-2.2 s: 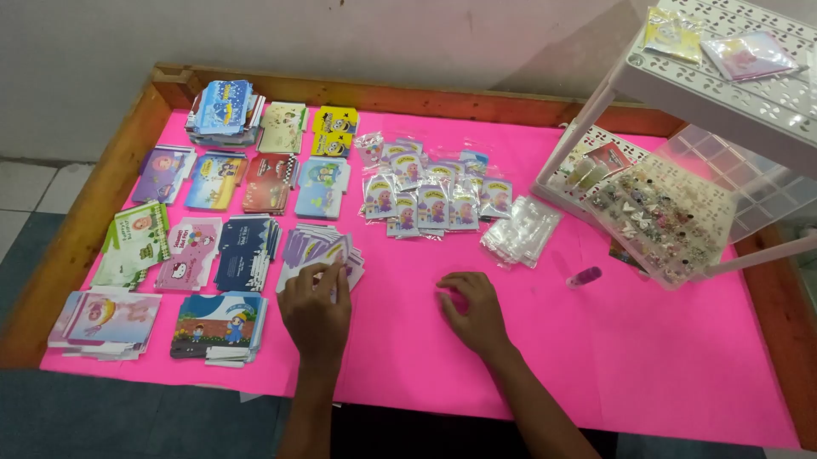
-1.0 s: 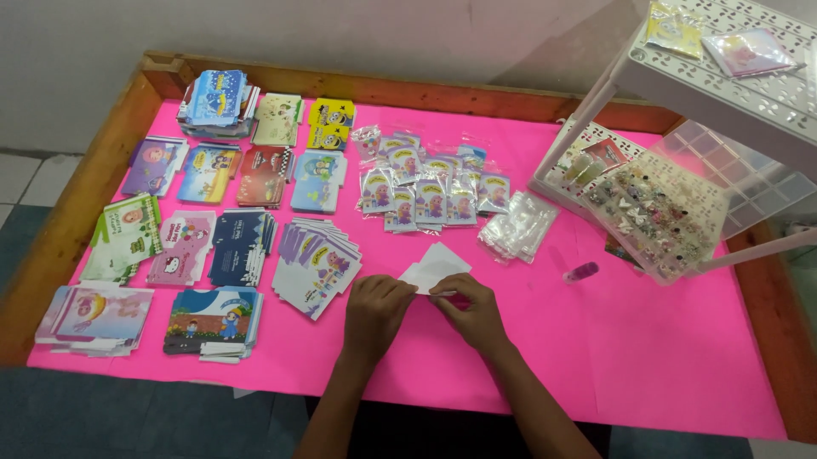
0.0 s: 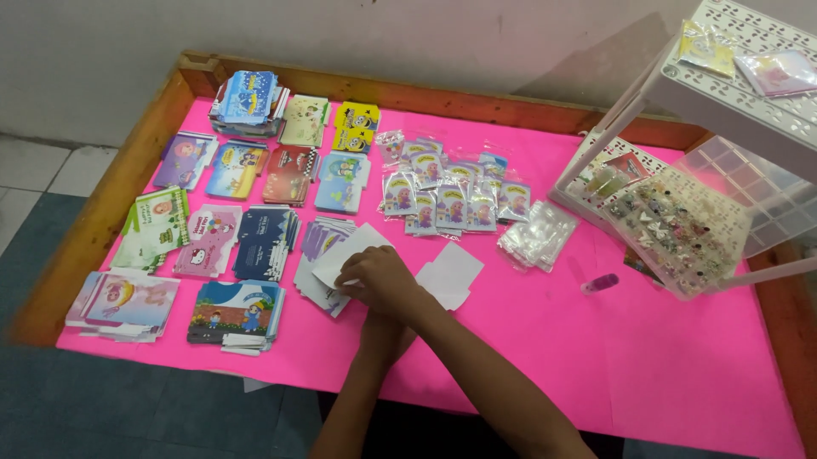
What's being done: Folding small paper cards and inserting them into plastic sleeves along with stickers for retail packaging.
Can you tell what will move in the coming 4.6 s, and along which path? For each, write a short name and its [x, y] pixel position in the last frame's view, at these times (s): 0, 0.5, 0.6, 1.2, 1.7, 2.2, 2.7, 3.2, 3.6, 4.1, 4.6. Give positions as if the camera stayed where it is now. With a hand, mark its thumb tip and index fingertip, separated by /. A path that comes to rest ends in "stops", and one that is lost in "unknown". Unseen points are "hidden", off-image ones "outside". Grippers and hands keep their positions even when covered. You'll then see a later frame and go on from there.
white-backed paper envelope card with purple print: [448, 275] [452, 274] [460, 274] stops
left hand: [414, 310]/[414, 309] [442, 307]/[440, 305] [453, 308]/[452, 306] [452, 314]/[455, 304] [457, 314]/[457, 311] [454, 305]/[454, 298] [451, 305]/[451, 294] [464, 321]/[470, 304] [463, 325]/[463, 305] [455, 326]/[452, 307] [457, 324]/[453, 309]
right hand: [340, 292]/[338, 285] [457, 315]/[454, 298] [468, 316]/[466, 305] [472, 321]/[473, 313] [470, 323]/[473, 312] [473, 310]/[475, 310] [473, 306]/[476, 296] [471, 304]/[476, 296] [473, 305]/[476, 295] [464, 309]/[475, 293] [480, 310]/[475, 295]

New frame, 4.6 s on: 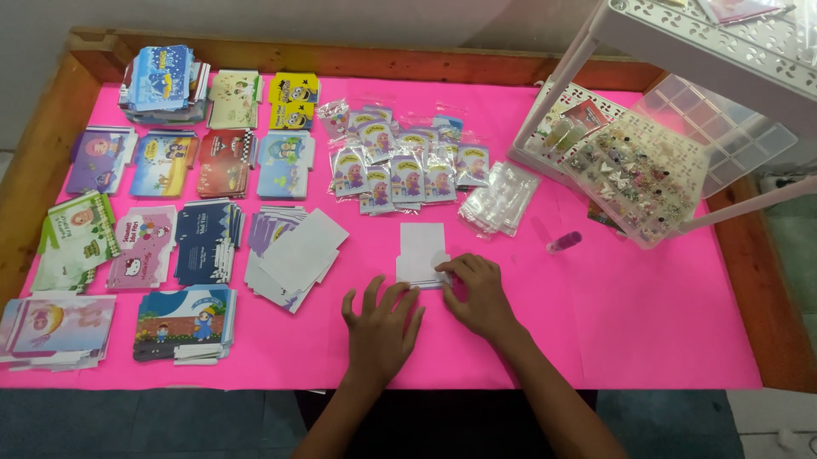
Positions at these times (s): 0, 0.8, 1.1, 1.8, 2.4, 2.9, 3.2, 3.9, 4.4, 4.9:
white-backed paper envelope card with purple print: [421, 255] [426, 257] [426, 255] [426, 258] [441, 261] stops
left hand: [420, 307]/[415, 291] [446, 321]/[434, 290] [447, 321]/[435, 290] [411, 303]/[400, 288] [433, 298]/[427, 284] [418, 294]/[415, 288] [417, 297]/[414, 285] [419, 288]/[412, 287] [414, 288]/[411, 277] [446, 318]/[438, 295]

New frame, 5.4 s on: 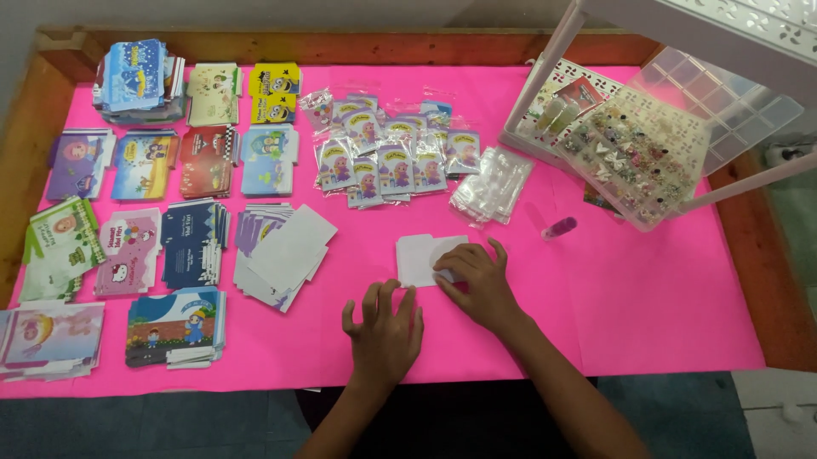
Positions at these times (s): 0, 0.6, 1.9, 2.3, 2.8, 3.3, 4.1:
left hand: [417, 307]/[409, 293] [401, 282]/[401, 275] [414, 286]/[404, 277] [416, 287]/[405, 277] [410, 286]/[404, 278] [409, 284]/[402, 276] [406, 280]/[402, 276]
right hand: [437, 279]/[437, 271] [439, 282]/[436, 275] [451, 267]/[455, 250] [445, 269]/[454, 248] [418, 298]/[415, 275] stops

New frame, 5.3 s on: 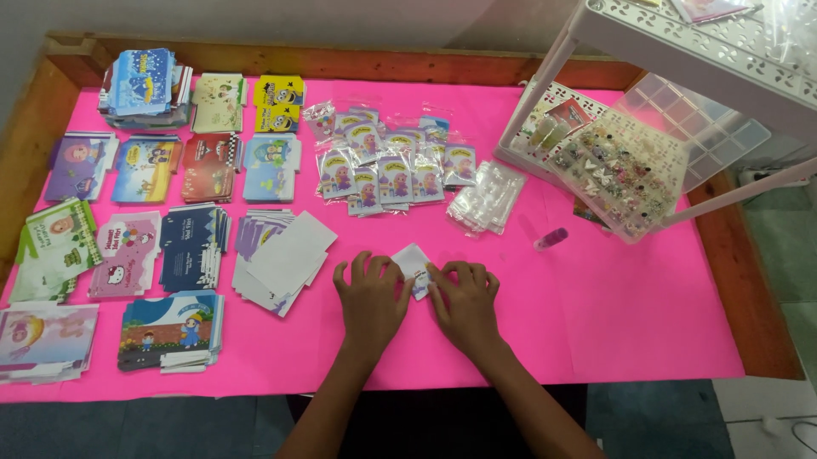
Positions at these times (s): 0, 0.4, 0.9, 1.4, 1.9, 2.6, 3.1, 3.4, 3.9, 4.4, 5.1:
left hand: [407, 280]/[396, 279] [414, 276]/[420, 255] [417, 278]/[419, 255] [416, 277]/[417, 249] [413, 273]/[408, 240] [404, 279]/[395, 274] [404, 280]/[396, 275] [402, 282]/[396, 276] [397, 273]/[396, 266] [404, 288]/[404, 281] [411, 291]/[411, 280]
right hand: [433, 287]/[430, 271] [430, 287]/[430, 270] [438, 297]/[439, 281] [428, 290]/[428, 266] [416, 295]/[423, 266] [416, 292]/[426, 255] [411, 290]/[420, 251] [411, 290]/[420, 250] [410, 292]/[423, 243] [426, 278]/[427, 277] [566, 146]/[586, 126]

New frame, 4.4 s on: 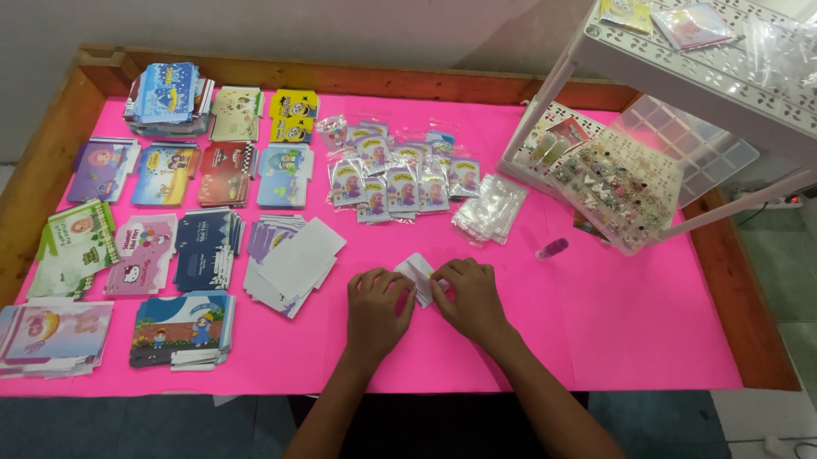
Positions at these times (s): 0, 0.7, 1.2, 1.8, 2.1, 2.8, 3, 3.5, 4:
white-backed paper envelope card with purple print: [417, 278] [426, 275] [428, 271] [431, 261] stops
green glue stick: [555, 150] [555, 150] [560, 152] [454, 281] [448, 283] [448, 285] [449, 287] [474, 267] [479, 279]
clear glue stick cap: hidden hidden hidden [439, 279] [433, 283] [437, 272] [438, 268] [442, 259] [455, 278]
left hand: [410, 293]/[410, 287] [417, 296]/[417, 286] [416, 296]/[417, 286] [446, 288]/[449, 263] [444, 287]/[438, 279] [430, 269]/[430, 301] [431, 267]/[429, 306] [452, 259]/[442, 264] [463, 281]/[457, 280]
right hand: [432, 284]/[433, 284] [567, 161]/[585, 143] [559, 154]/[568, 154] [451, 284]/[439, 275] [448, 285]/[435, 281] [439, 290]/[436, 274] [444, 290]/[442, 278] [469, 275]/[470, 255] [457, 286]/[464, 260]

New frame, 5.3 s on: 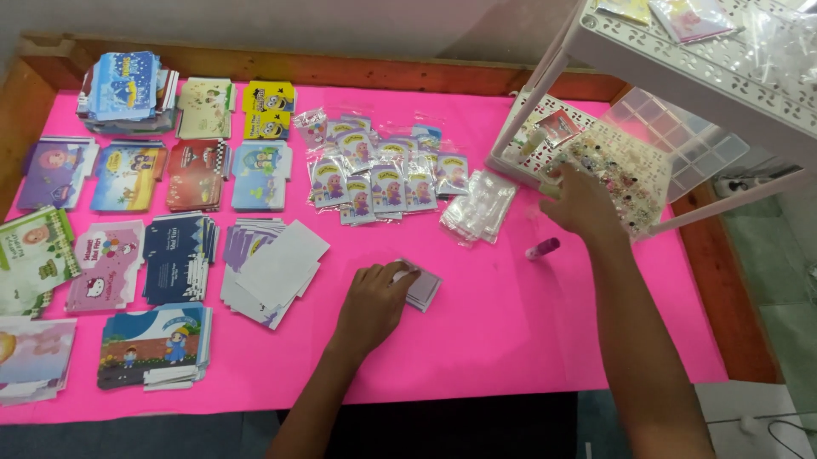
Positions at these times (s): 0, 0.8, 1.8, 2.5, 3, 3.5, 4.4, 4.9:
white-backed paper envelope card with purple print: [419, 286] [410, 274] [406, 271] [423, 279] stops
green glue stick: [550, 190] [446, 288] [453, 281] [461, 289] [455, 274] [456, 298] [558, 281] [557, 286]
left hand: [402, 287]/[413, 277] [409, 296]/[400, 284] [402, 304]/[401, 287] [428, 300]/[429, 290] stops
right hand: [537, 204]/[552, 182] [430, 298]/[436, 287] [436, 290]/[447, 278] [446, 300]/[453, 287] [444, 284]/[450, 271] [446, 308]/[448, 295] [547, 284]/[554, 274] [538, 293]/[548, 280]

